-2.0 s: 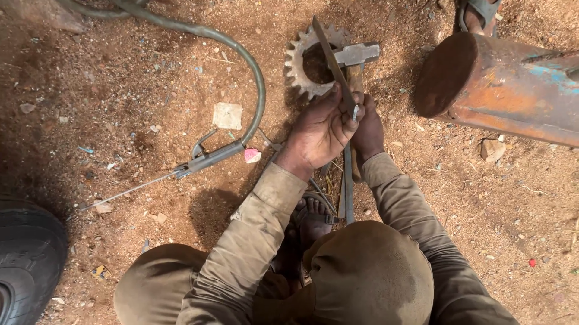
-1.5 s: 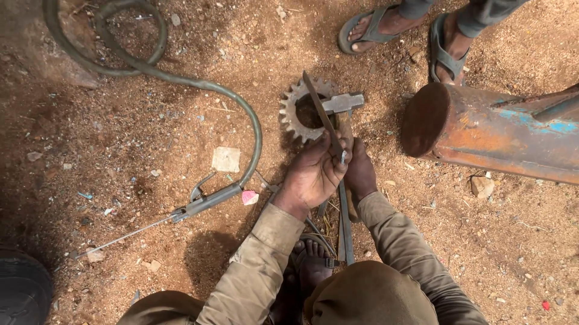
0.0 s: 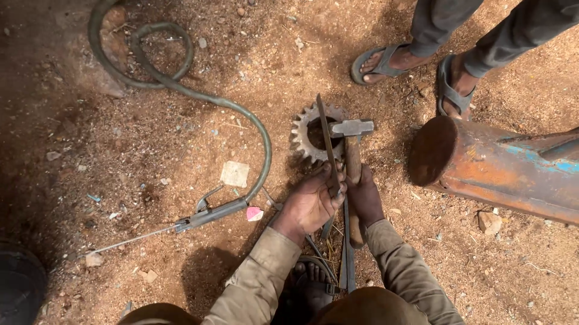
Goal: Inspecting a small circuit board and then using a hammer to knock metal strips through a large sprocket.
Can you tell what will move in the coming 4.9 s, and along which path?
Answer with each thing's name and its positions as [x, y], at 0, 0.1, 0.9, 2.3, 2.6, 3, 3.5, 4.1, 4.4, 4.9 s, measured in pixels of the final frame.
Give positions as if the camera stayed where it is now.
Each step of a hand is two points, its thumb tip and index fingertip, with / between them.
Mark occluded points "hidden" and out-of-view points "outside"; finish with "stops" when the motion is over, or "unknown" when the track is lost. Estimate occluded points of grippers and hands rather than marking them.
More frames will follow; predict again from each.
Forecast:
wooden-handled hammer: [353, 164] [353, 169] [348, 170] [347, 170] [352, 171] [348, 168] [345, 146] [351, 171] [352, 181] [358, 185]
flat gray metal strip: [327, 142] [327, 148] [319, 153] [324, 140] [327, 154] [313, 151] [319, 149] [325, 144] [329, 136] [337, 140]
left hand: [327, 167]/[337, 167] [326, 172]/[335, 171] [325, 186]/[334, 183] [325, 151]/[335, 154] [316, 172]/[324, 174] [306, 192]/[315, 201] [309, 200]/[316, 215] [316, 177]/[324, 185] [322, 157]/[331, 161] [320, 164]/[331, 167]
right hand: [345, 178]/[353, 171] [346, 180]/[353, 173] [343, 184]/[351, 178] [338, 182]/[343, 179] [336, 180]/[341, 174] [333, 196]/[336, 184] [341, 180]/[349, 158] [338, 200]/[347, 189] [338, 204]/[344, 197] [351, 208]/[366, 200]

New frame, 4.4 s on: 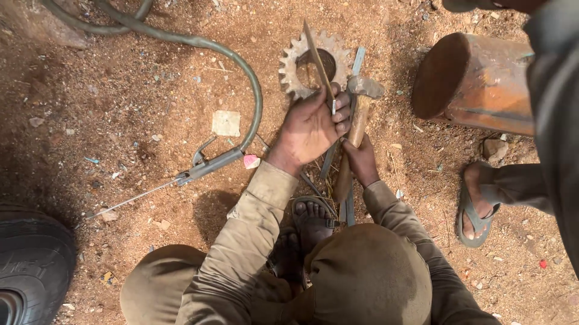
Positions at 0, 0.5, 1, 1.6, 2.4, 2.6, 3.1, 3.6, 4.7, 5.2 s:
wooden-handled hammer: [358, 123] [366, 129] [373, 126] [373, 126] [373, 126] [373, 126] [373, 126] [373, 126] [367, 118] [369, 132]
flat gray metal strip: [319, 66] [330, 74] [317, 96] [314, 83] stops
flat metal strip with rust streak: [350, 101] [350, 101] [350, 101] [359, 115] [378, 92] [370, 80] [371, 79] [390, 100] outside [345, 25]
left hand: [322, 90]/[333, 95] [320, 99]/[333, 102] [305, 160]/[299, 165] [299, 146]/[302, 140] [336, 137]/[346, 138] [350, 111]/[362, 110] [354, 111]/[365, 108] [357, 140]/[367, 142] [344, 65]/[356, 79] [334, 144]/[335, 142]
right hand: [344, 140]/[350, 131] [358, 144]/[376, 134] [325, 149]/[343, 139] [331, 152]/[330, 158] [360, 114]/[343, 118] [358, 120]/[367, 114] [353, 143]/[365, 134] [358, 108]/[386, 75] [358, 120]/[381, 111] [363, 140]/[363, 136]

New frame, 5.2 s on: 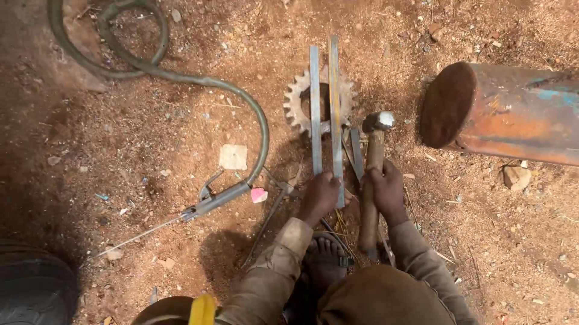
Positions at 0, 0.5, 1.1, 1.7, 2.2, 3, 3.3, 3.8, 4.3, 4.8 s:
wooden-handled hammer: [375, 161] [361, 121] [384, 154] [379, 160] [374, 165] [357, 137] [385, 134] [380, 120] [393, 109] [381, 135]
flat metal strip with rust streak: [336, 122] [338, 134] [346, 128] [356, 109] [337, 99] [342, 86] [336, 85] [335, 92] [320, 109] [340, 86]
left hand: [341, 174]/[342, 171] [341, 191]/[346, 188] [350, 165]/[364, 170] [354, 125]/[372, 135] [324, 167]/[319, 163] [299, 151]/[294, 144] [292, 159]/[293, 146] [284, 168]/[289, 157] [303, 155]/[316, 161] [338, 111]/[347, 123]
right hand: [369, 168]/[368, 164] [351, 139]/[360, 125] [378, 156]/[386, 154] [364, 170]/[373, 167] [365, 172]/[379, 169] [356, 151]/[353, 147] [380, 148]/[372, 148] [376, 127]/[372, 135] [390, 126]/[397, 123] [337, 171]/[338, 183]

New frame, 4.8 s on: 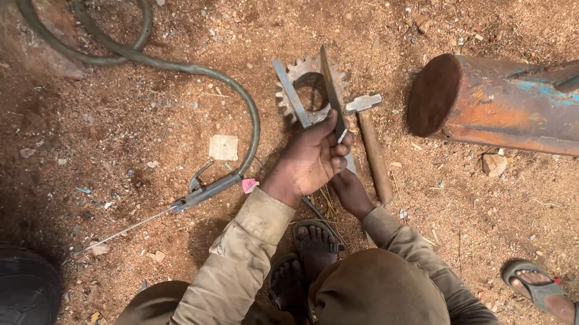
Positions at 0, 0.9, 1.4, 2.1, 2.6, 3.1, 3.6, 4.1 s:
wooden-handled hammer: [372, 141] [365, 136] [373, 150] [360, 129] [382, 127] [349, 120] [361, 121] [361, 150]
flat gray metal strip: [306, 122] [396, 54] stops
flat metal strip with rust streak: [333, 93] [306, 98] [330, 65] [322, 75] [303, 105] [297, 131] [301, 137] [326, 107]
left hand: [331, 117]/[339, 129] [284, 150]/[282, 135] [296, 127]/[294, 131] [283, 141]/[286, 133] [271, 171]/[280, 163] [266, 192]/[259, 184] [281, 202]/[275, 206] [333, 138]/[340, 147]
right hand: [326, 177]/[327, 188] [357, 156]/[375, 140] [365, 167]/[366, 159] [351, 144]/[351, 139] [364, 143]/[360, 140] [341, 146]/[342, 144] [348, 140]/[347, 139] [357, 166]/[365, 166]

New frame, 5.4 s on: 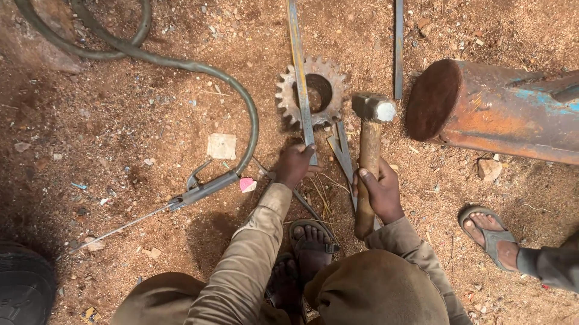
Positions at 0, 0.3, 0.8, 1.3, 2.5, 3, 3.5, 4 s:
wooden-handled hammer: [371, 149] [329, 131] [345, 103] [366, 117] [360, 156] stops
flat metal strip with rust streak: [301, 81] [305, 93] [310, 133] [320, 122] [352, 143] [324, 93] [325, 129] [301, 107]
left hand: [312, 148]/[316, 153] [311, 163]/[314, 167] [310, 204]/[310, 209] [326, 173]/[341, 191] [383, 192]/[398, 215] [291, 161]/[289, 154] [332, 193]/[324, 180] [324, 158]/[320, 157]
right hand: [360, 170]/[359, 167] [328, 152]/[327, 150] [339, 124]/[334, 125] [358, 131]/[353, 137] [345, 142]/[360, 129] [348, 93]/[332, 100] [364, 165]/[365, 161] [322, 176]/[326, 172]

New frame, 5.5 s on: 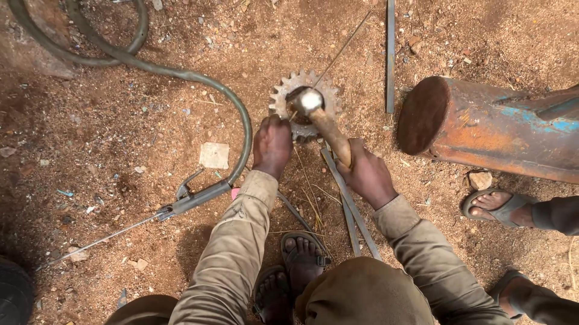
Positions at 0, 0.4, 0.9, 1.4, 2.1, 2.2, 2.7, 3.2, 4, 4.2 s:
wooden-handled hammer: [328, 129] [382, 139] [393, 123] [368, 133] [349, 132] [354, 123] [362, 152] [362, 145] [366, 144] [368, 145]
flat metal strip with rust streak: [326, 72] [325, 86] [311, 119] [307, 122] [299, 134] [296, 136] [339, 130] [344, 123] [349, 122] [349, 124]
left hand: [280, 131]/[284, 125] [274, 147]/[277, 141] [273, 164]/[274, 161] [263, 179]/[263, 172] [270, 204]/[269, 193] [269, 199]/[266, 191] [336, 170]/[347, 166] [343, 148]/[357, 151] [351, 148]/[366, 152] [349, 152]/[365, 154]
right hand: [340, 156]/[357, 138] [362, 151]/[378, 135] [363, 162]/[375, 149] [363, 151]/[382, 136] [354, 156]/[368, 140] [348, 160]/[358, 140] [349, 170]/[357, 162] [350, 172]/[350, 168] [363, 212]/[358, 207] [355, 182]/[349, 179]

